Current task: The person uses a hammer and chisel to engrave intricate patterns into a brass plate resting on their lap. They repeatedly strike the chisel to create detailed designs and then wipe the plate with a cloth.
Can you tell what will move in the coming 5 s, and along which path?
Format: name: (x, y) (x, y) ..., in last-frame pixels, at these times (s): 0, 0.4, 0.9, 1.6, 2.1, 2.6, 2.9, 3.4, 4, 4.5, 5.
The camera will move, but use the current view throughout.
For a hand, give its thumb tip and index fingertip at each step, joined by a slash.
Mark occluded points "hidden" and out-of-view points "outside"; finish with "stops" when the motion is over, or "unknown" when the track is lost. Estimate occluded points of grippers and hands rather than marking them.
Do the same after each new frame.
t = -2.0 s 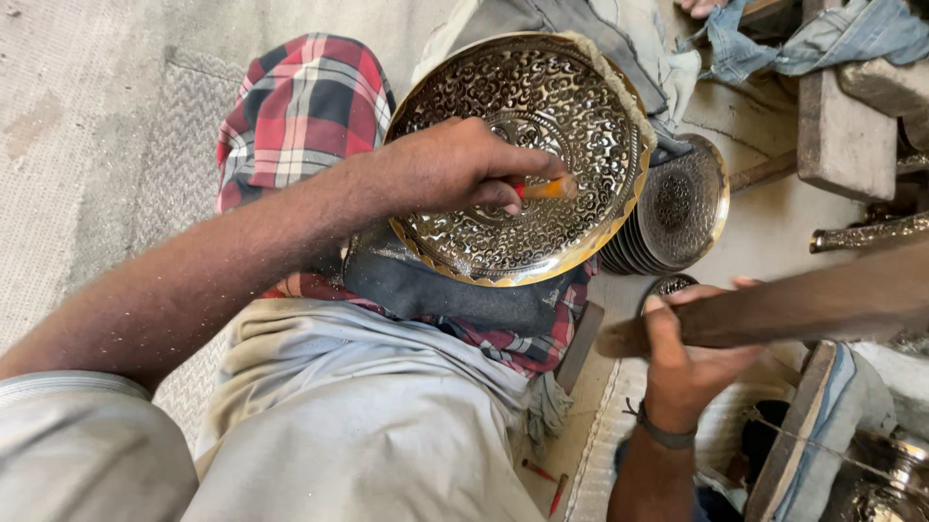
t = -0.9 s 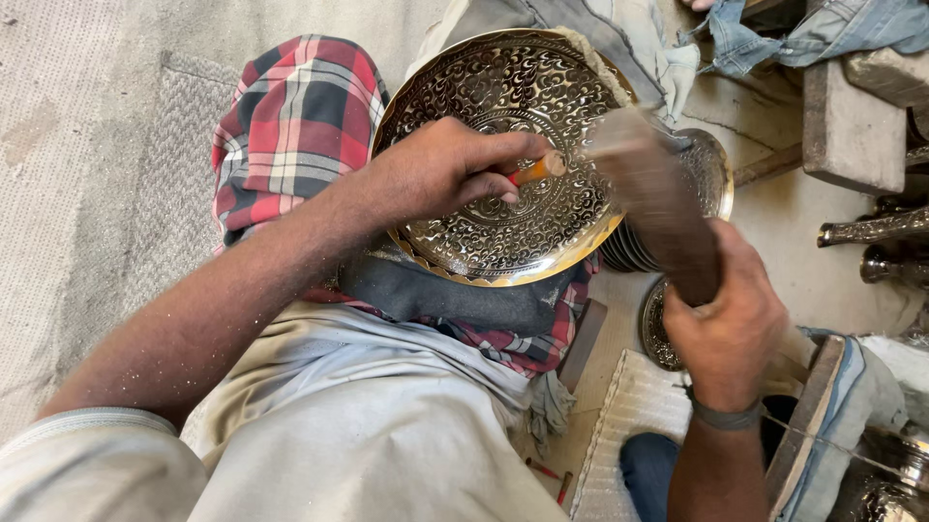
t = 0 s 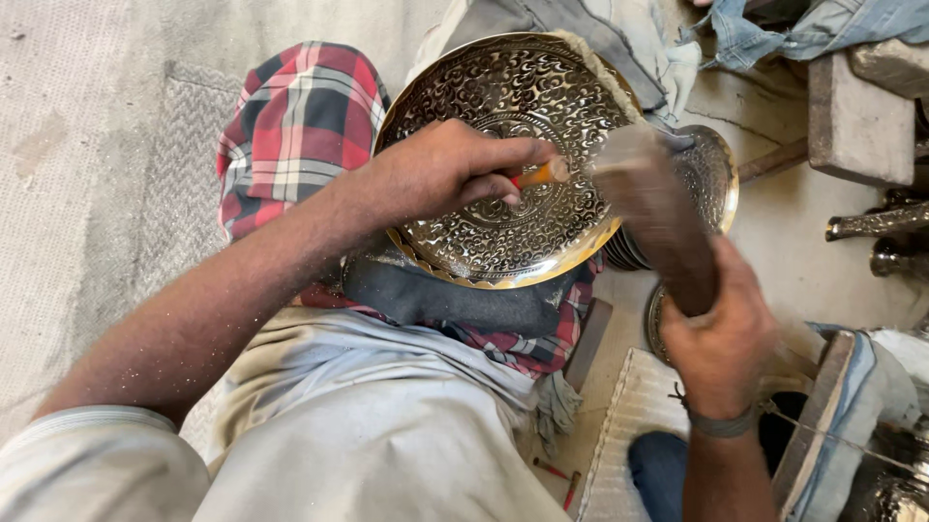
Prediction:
orange and red chisel: (533, 178) (535, 186) (532, 184) (531, 182) (534, 201) (535, 200) (536, 201) (513, 171) (516, 170) (518, 179) (518, 180)
dark wooden mallet stick: (660, 220) (793, 279) (634, 234) (658, 228) (646, 248) (704, 243) (642, 258) (765, 321) (697, 166) (658, 193) (642, 214)
left hand: (517, 198)/(558, 150) (510, 202)/(559, 159) (513, 204)/(554, 156) (520, 208)/(556, 159) (515, 221)/(559, 180) (517, 216)/(561, 186) (515, 214)/(566, 185) (517, 202)/(522, 138) (511, 196)/(522, 139) (514, 206)/(524, 147) (513, 210)/(528, 153)
right hand: (661, 286)/(707, 236) (675, 281)/(750, 244) (658, 292)/(687, 251) (657, 297)/(700, 243) (634, 303)/(665, 267) (633, 308)/(677, 276) (634, 314)/(671, 277) (604, 289)/(684, 267) (695, 243)/(777, 160) (697, 291)/(722, 201) (678, 296)/(706, 211)

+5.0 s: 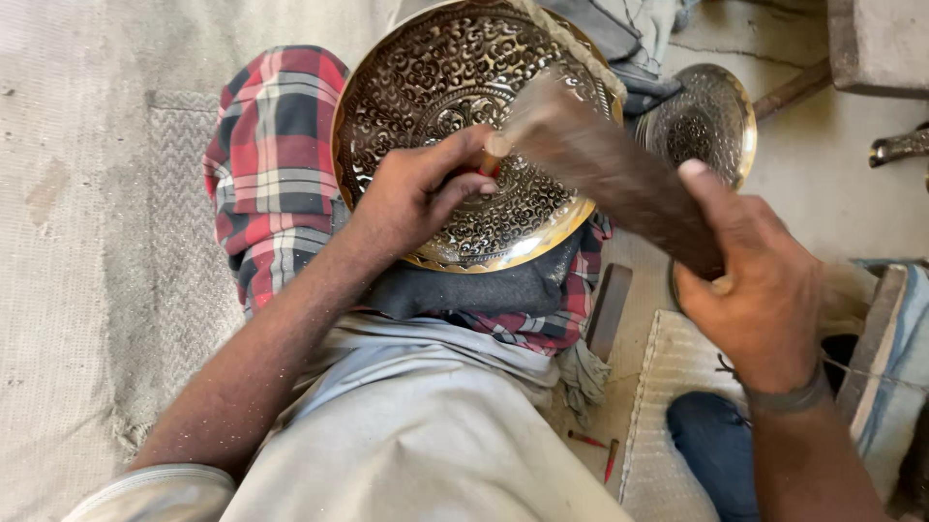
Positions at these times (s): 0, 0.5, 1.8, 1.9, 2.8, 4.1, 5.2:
orange and red chisel: (491, 161) (492, 163) (494, 178) (497, 176) (503, 184) (500, 144) (492, 133)
dark wooden mallet stick: (624, 177) (760, 150) (639, 207) (634, 208) (613, 228) (657, 164) (708, 168)
left hand: (491, 192)/(495, 131) (489, 190)/(495, 132) (492, 206)/(510, 156) (494, 206)/(511, 156) (489, 197)/(524, 155) (499, 180)/(514, 114) (493, 170)/(505, 98)
right hand: (676, 258)/(689, 164) (677, 233)/(768, 150) (661, 277)/(701, 195) (670, 284)/(699, 201) (663, 303)/(681, 236) (690, 238)/(735, 173) (696, 230)/(755, 160)

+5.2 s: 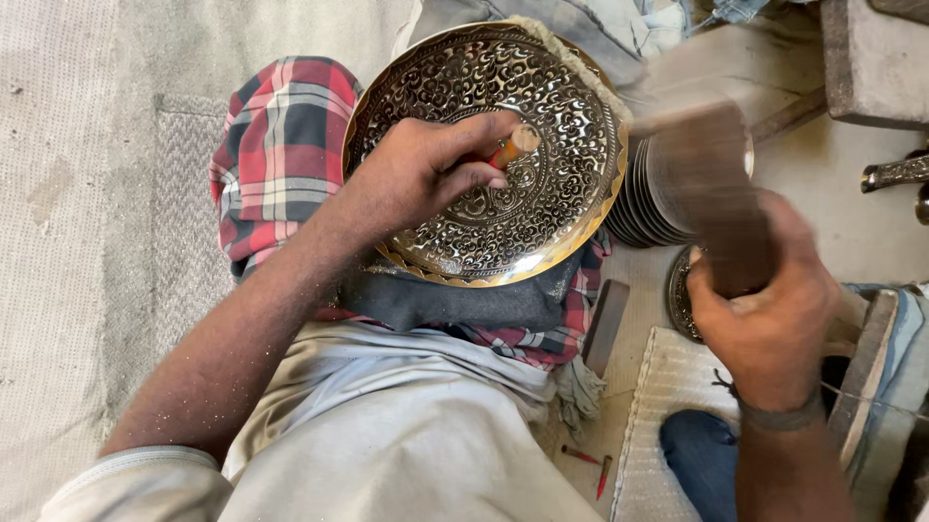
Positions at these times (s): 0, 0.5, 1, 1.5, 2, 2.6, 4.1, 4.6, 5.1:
orange and red chisel: (507, 154) (506, 158) (521, 168) (518, 160) (523, 166) (524, 170) (443, 157) (451, 152) (454, 154)
dark wooden mallet stick: (714, 196) (636, 196) (756, 197) (654, 217) (672, 197) (741, 193) (650, 140) (643, 121) (595, 162)
left hand: (506, 188)/(520, 121) (504, 190)/(525, 131) (509, 193)/(544, 145) (504, 189)/(532, 130) (508, 195)/(542, 139) (508, 200)/(548, 144) (453, 180)/(440, 125) (458, 182)/(443, 119) (459, 181)/(450, 116)
right hand: (701, 254)/(760, 190) (692, 279)/(714, 211) (669, 260)/(721, 223) (654, 289)/(698, 235) (662, 268)/(700, 207) (653, 272)/(701, 229) (621, 248)/(692, 182) (668, 225)/(679, 130) (685, 253)/(657, 164)

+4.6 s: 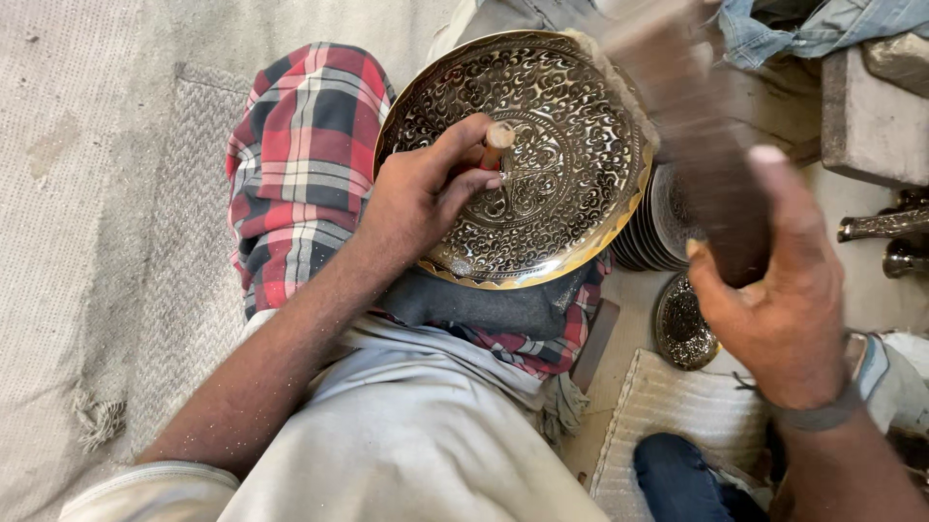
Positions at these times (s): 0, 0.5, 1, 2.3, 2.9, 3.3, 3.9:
orange and red chisel: (492, 152) (496, 155) (501, 155) (554, 180) (561, 183) (559, 183) (557, 177)
dark wooden mallet stick: (697, 145) (634, 178) (640, 194) (645, 226) (673, 248) (776, 265) (655, 225)
left hand: (494, 183)/(491, 118) (494, 182)/(498, 116) (498, 184)/(501, 116) (537, 208)/(578, 154) (539, 210)/(586, 159) (535, 206)/(585, 161) (545, 206)/(577, 149)
right hand: (702, 248)/(740, 158) (709, 277)/(702, 188) (730, 287)/(710, 193) (675, 297)/(701, 260) (665, 325)/(728, 266) (674, 325)/(783, 297) (694, 304)/(719, 254)

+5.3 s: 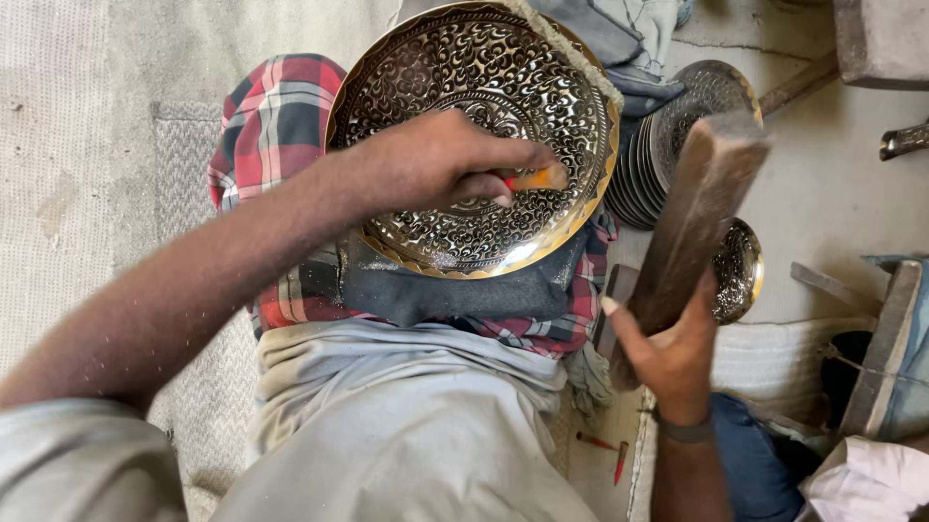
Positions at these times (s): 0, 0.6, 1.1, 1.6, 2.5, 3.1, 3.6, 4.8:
orange and red chisel: (530, 180) (545, 195) (547, 194) (544, 197) (461, 163) (464, 164) (464, 157) (472, 152)
dark wooden mallet stick: (685, 244) (764, 278) (620, 260) (609, 267) (633, 114) (592, 149) (614, 106) (806, 103)
left hand: (514, 207)/(550, 162) (519, 215)/(568, 182) (524, 214)/(572, 186) (523, 216)/(566, 193) (474, 187)/(454, 143) (474, 184)/(459, 137) (471, 183)/(458, 136) (478, 181)/(475, 117)
right hand: (617, 310)/(688, 247) (622, 311)/(715, 276) (613, 331)/(660, 281) (607, 333)/(646, 288) (663, 205)/(710, 110) (728, 201)/(657, 127) (683, 213)/(694, 84) (687, 179)/(781, 73)

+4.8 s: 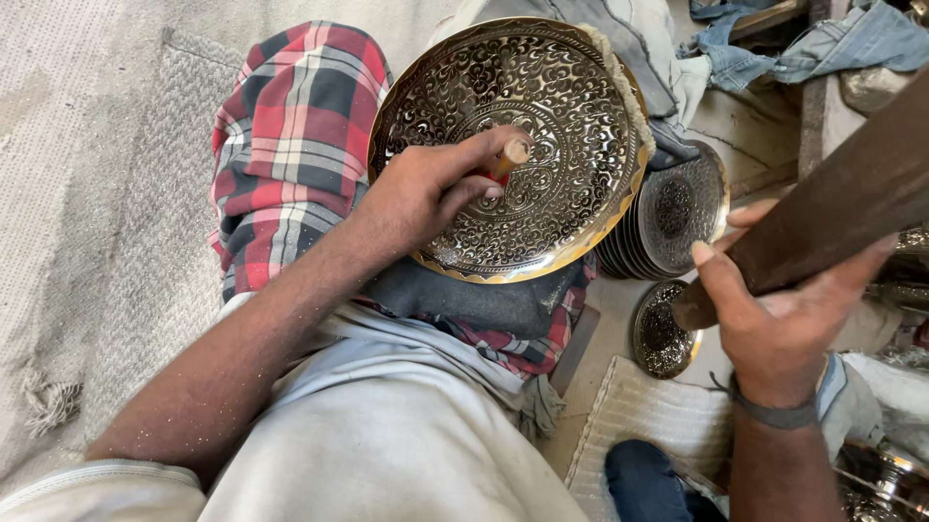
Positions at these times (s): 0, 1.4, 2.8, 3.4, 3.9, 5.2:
orange and red chisel: (502, 165) (436, 123) (486, 136) (488, 139) (503, 152) (557, 190)
dark wooden mallet stick: (827, 210) (655, 147) (646, 153) (661, 154) (639, 187) (642, 251)
left hand: (498, 195)/(517, 133) (467, 152)/(442, 108) (493, 166)/(487, 101) (497, 170)/(495, 117) (504, 182)/(506, 121) (540, 221)/(572, 167)
right hand: (699, 247)/(815, 179) (706, 241)/(754, 124) (729, 266)/(726, 141) (713, 275)/(736, 159) (750, 291)/(732, 184) (665, 338)/(708, 265)

